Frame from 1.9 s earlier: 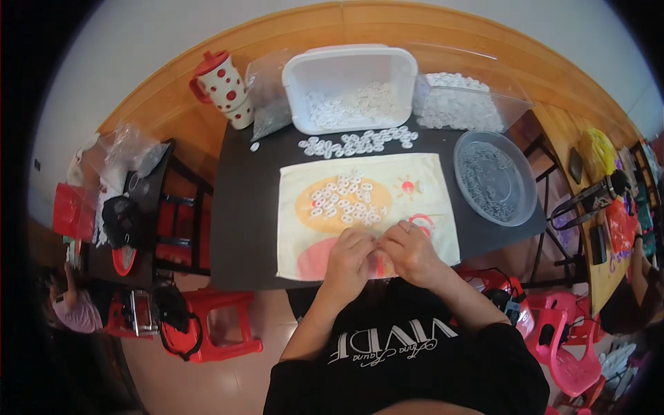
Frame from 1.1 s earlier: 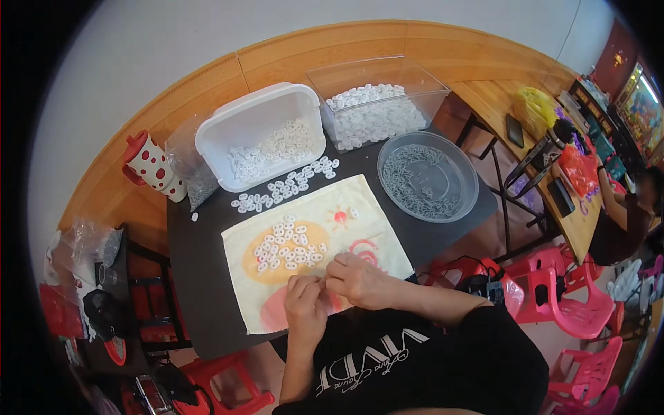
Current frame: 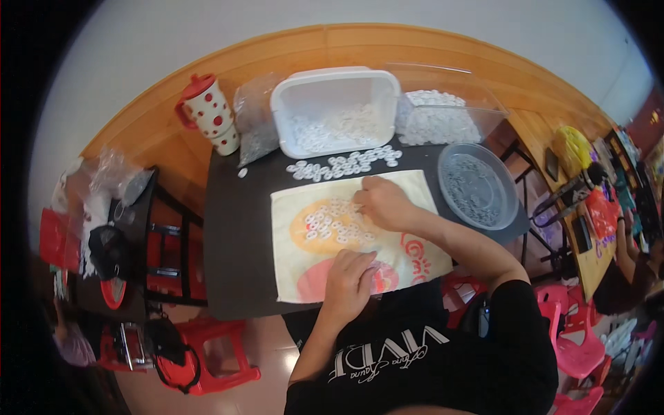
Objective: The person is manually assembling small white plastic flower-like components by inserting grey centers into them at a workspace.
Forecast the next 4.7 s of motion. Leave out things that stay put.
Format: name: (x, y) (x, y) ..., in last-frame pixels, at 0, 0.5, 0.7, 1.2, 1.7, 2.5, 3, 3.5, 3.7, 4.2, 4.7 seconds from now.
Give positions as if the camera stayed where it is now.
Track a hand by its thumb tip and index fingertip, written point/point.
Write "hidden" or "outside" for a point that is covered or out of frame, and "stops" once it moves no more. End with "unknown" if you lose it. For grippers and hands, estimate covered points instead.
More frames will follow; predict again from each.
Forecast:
small white oval plastic piece: hidden hidden hidden hidden (357, 215) (376, 242) (370, 248) (371, 248) (372, 253) (370, 246) (376, 245)
left hand: (372, 270)/(374, 256) (370, 260)/(372, 254) (367, 259)/(368, 254) (370, 262)/(371, 255) (369, 238)/(367, 233) (372, 250)/(376, 231) (367, 253)/(370, 231) (367, 253)/(368, 236) (365, 254)/(366, 234) (364, 250)/(365, 234) (368, 259)/(367, 243)
right hand: (361, 212)/(361, 206) (394, 256)/(393, 248) (461, 191)/(458, 186) (470, 188)/(467, 185) (470, 182)/(467, 180) (391, 240)/(389, 238) (382, 245)/(382, 244) (379, 249)/(377, 246) (386, 241)/(380, 230) (378, 248)/(378, 244) (389, 239)/(388, 235)

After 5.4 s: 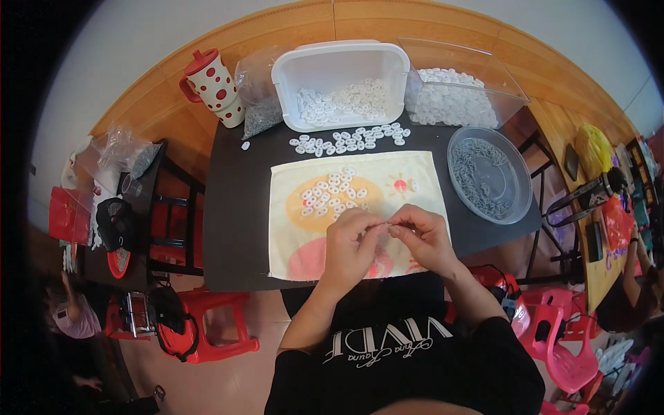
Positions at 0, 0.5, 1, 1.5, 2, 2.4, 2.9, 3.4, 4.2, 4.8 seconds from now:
small white oval plastic piece: (385, 225) (385, 218) (380, 227) (376, 235) (378, 238) (379, 237) (380, 232) (379, 234) (377, 238) (371, 239)
left hand: (381, 228)/(381, 223) (380, 227)/(382, 217) (372, 242)/(371, 233) (368, 239)/(378, 224) (370, 242)/(381, 226) (371, 245)/(380, 227) (373, 238)/(377, 227) (372, 241)/(377, 230) (369, 243)/(376, 227) (361, 246)/(372, 225)
right hand: (392, 231)/(389, 226) (390, 225)/(389, 220) (400, 229)/(398, 225) (396, 234)/(394, 231) (395, 238)/(392, 233) (391, 237)/(388, 232) (388, 236)/(386, 230) (388, 235)/(386, 230) (391, 239)/(385, 236) (387, 242)/(377, 238)

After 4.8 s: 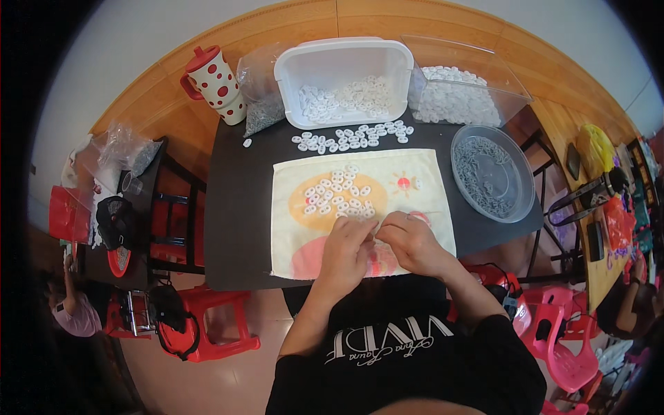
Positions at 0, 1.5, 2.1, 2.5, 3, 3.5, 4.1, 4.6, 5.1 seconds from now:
small white oval plastic piece: (375, 238) hidden hidden hidden hidden hidden (483, 47) hidden hidden
left hand: (364, 245)/(375, 223) (367, 254)/(375, 241) (368, 259)/(370, 255) (368, 255)/(368, 255) (369, 256)/(371, 248) (369, 259)/(370, 253) (368, 250)/(372, 231) (372, 251)/(374, 232) (365, 242)/(366, 232)
right hand: (390, 240)/(380, 236) (384, 255)/(382, 249) (383, 258)/(384, 255) (384, 254)/(384, 251) (384, 258)/(377, 243) (382, 263)/(378, 247) (484, 64)/(481, 58) (372, 198)/(369, 189) (389, 223)/(383, 220)

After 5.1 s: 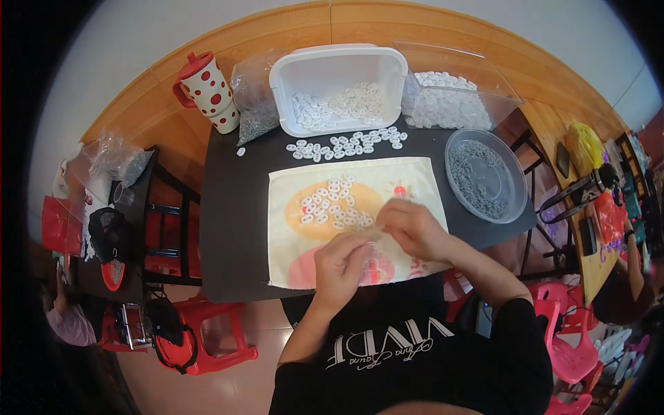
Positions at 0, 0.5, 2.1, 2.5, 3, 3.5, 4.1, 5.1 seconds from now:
small white oval plastic piece: hidden hidden (382, 234) (381, 238) (380, 240) (378, 242) (369, 235) (360, 239)
left hand: (364, 248)/(366, 238) (370, 254)/(372, 245) (376, 237)/(380, 226) (375, 242)/(378, 230) unknown
right hand: (387, 229)/(382, 226) (391, 210)/(390, 206) (467, 186)/(465, 183) (393, 239)/(390, 236) (389, 238)/(386, 237) (386, 240)/(386, 237) (401, 226)/(397, 219) (384, 258)/(384, 251)

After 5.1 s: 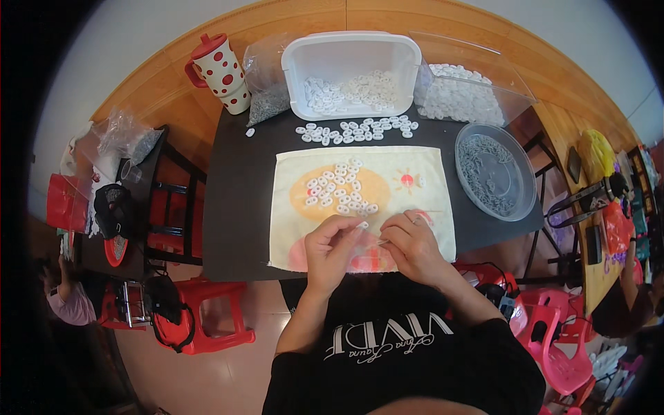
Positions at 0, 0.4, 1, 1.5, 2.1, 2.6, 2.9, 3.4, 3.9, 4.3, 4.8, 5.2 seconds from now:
small white oval plastic piece: (363, 225) (375, 238) (377, 239) (368, 227) (377, 226) (386, 235) (387, 237) (388, 241) stops
left hand: (358, 231)/(360, 220) (368, 239)/(371, 233) (370, 239)/(373, 236) (363, 232)/(364, 224) (370, 230)/(373, 221) (375, 234)/(379, 228) (375, 236)/(381, 231) (376, 240)/(386, 234) (377, 240)/(387, 234) (376, 244)/(388, 235) (375, 247)/(386, 238) (380, 249)/(390, 240)
right hand: (386, 246)/(386, 239) (385, 245)/(385, 227) (385, 250)/(384, 224) (397, 235)/(393, 223) (393, 237)/(395, 231) (392, 244)/(390, 226) (393, 245)/(387, 226) (393, 246)/(386, 228) (393, 246)/(388, 230) stops

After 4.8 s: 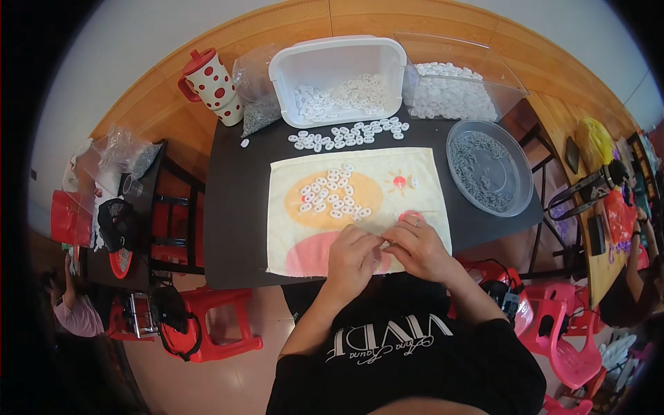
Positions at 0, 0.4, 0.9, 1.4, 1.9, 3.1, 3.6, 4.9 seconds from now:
left hand: (370, 250)/(380, 240) (375, 252)/(384, 242) (375, 249)/(383, 237) (377, 256)/(383, 243) (381, 257)/(384, 246) (379, 253)/(384, 242) (373, 244)/(379, 226) (377, 248)/(380, 233)

